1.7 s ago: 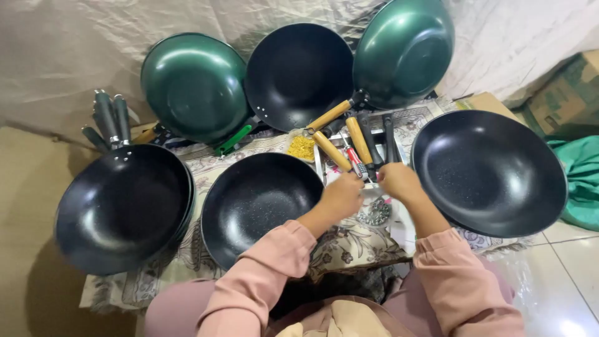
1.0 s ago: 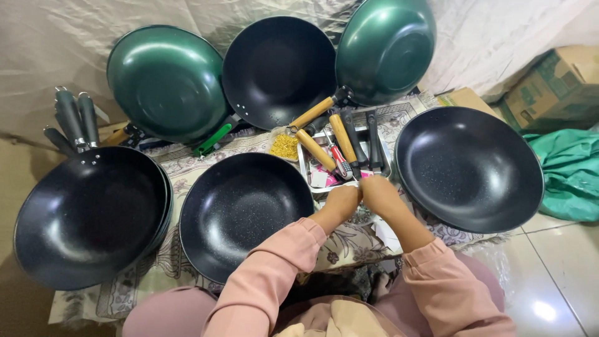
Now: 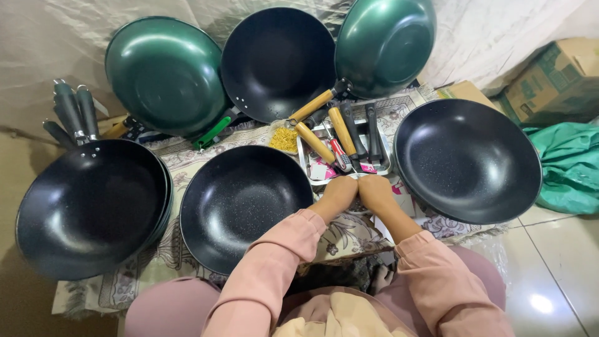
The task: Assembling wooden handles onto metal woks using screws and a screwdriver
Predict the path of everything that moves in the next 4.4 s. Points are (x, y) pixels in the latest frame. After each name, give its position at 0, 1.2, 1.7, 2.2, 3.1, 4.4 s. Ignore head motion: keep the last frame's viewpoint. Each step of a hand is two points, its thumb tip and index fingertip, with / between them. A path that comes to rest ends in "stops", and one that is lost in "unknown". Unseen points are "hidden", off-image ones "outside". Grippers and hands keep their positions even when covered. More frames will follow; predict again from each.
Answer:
left hand: (353, 189)/(351, 192) (305, 240)/(300, 224) (303, 242)/(299, 233) (310, 242)/(302, 234) (313, 218)/(302, 212) (349, 185)/(351, 187)
right hand: (363, 186)/(365, 188) (305, 224)/(309, 221) (305, 227)/(306, 225) (306, 227)/(306, 226) (363, 194)/(360, 188) (357, 185)/(354, 187)

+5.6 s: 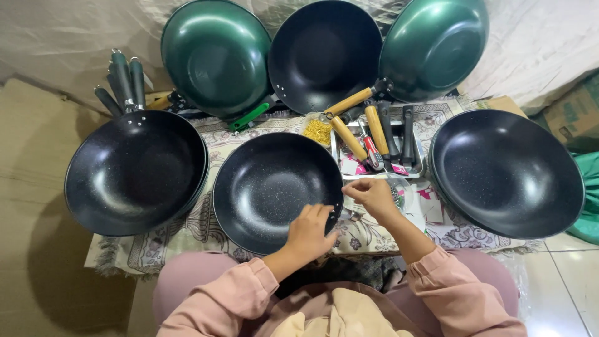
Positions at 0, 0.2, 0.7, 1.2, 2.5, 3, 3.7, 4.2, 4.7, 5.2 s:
black wok without a handle: (278, 193) (279, 193) (288, 185) stops
left hand: (336, 233)/(331, 209) (331, 233)/(329, 218) (326, 191)/(326, 181) (329, 190)/(330, 180) (327, 195)/(330, 184) stops
right hand: (342, 190)/(346, 188) (336, 202)/(341, 201) (360, 164)/(362, 162) (334, 180)/(333, 174) (334, 181)/(335, 179) (338, 183)/(338, 183) (335, 184)/(331, 187) (333, 186)/(333, 181) (337, 189)/(337, 180) (334, 186)/(334, 186)

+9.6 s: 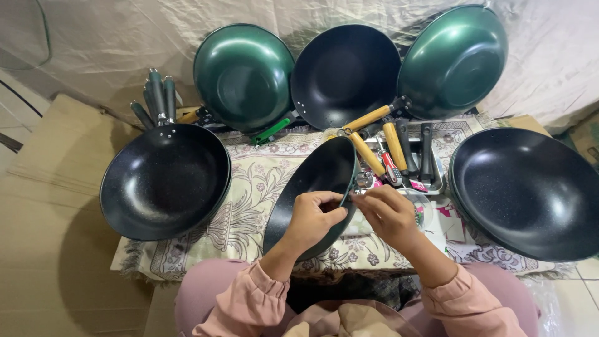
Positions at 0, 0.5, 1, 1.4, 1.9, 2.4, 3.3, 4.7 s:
left hand: (345, 211)/(349, 200) (345, 212)/(349, 202) (346, 212)/(349, 201) (345, 212)/(348, 201) (345, 213)/(347, 199) (344, 214)/(347, 195) (345, 214)/(348, 195) (360, 221)/(365, 204)
right hand: (356, 199)/(356, 202) (356, 199)/(355, 198) (357, 200)/(355, 197) (359, 196)/(352, 199) (358, 199)/(355, 201) (356, 201)/(356, 198) (358, 200)/(357, 198) (391, 171)/(374, 182)

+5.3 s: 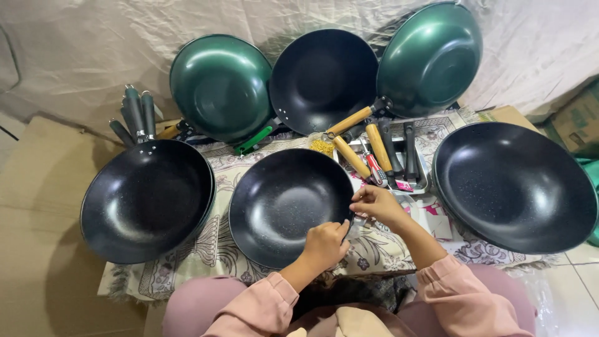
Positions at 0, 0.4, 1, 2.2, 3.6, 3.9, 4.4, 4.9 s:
black wok without a handle: (291, 209) (282, 202) stops
left hand: (345, 237)/(348, 223) (335, 230)/(338, 215) (375, 216)/(374, 207) (387, 206)/(386, 210) (356, 197)/(350, 200) (335, 200)/(334, 202) (333, 198)/(333, 196) (333, 202)/(334, 202)
right hand: (350, 210)/(353, 201) (343, 210)/(343, 201) (394, 198)/(391, 193) (397, 206)/(396, 211) (360, 197)/(358, 194) (337, 202)/(336, 198) (336, 199)/(337, 196) (343, 197)/(342, 190)

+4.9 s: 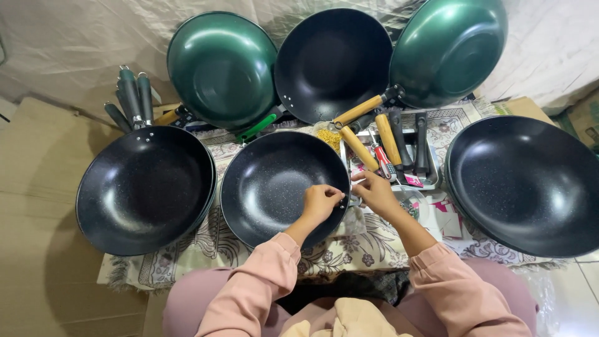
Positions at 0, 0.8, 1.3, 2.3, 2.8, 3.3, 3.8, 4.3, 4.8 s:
left hand: (341, 195)/(341, 195) (337, 196)/(343, 192) (334, 201)/(342, 192) (392, 205)/(391, 205) (392, 208)/(391, 212) (392, 208)/(393, 210) (366, 203)/(354, 175) (347, 219)/(343, 194) (338, 211)/(333, 187)
right hand: (351, 190)/(350, 182) (351, 194)/(349, 175) (353, 191)/(350, 174) (400, 205)/(395, 206) (400, 206)/(397, 207) (400, 205)/(398, 204) (365, 190)/(369, 189) (351, 190)/(354, 191) (349, 179)/(355, 181)

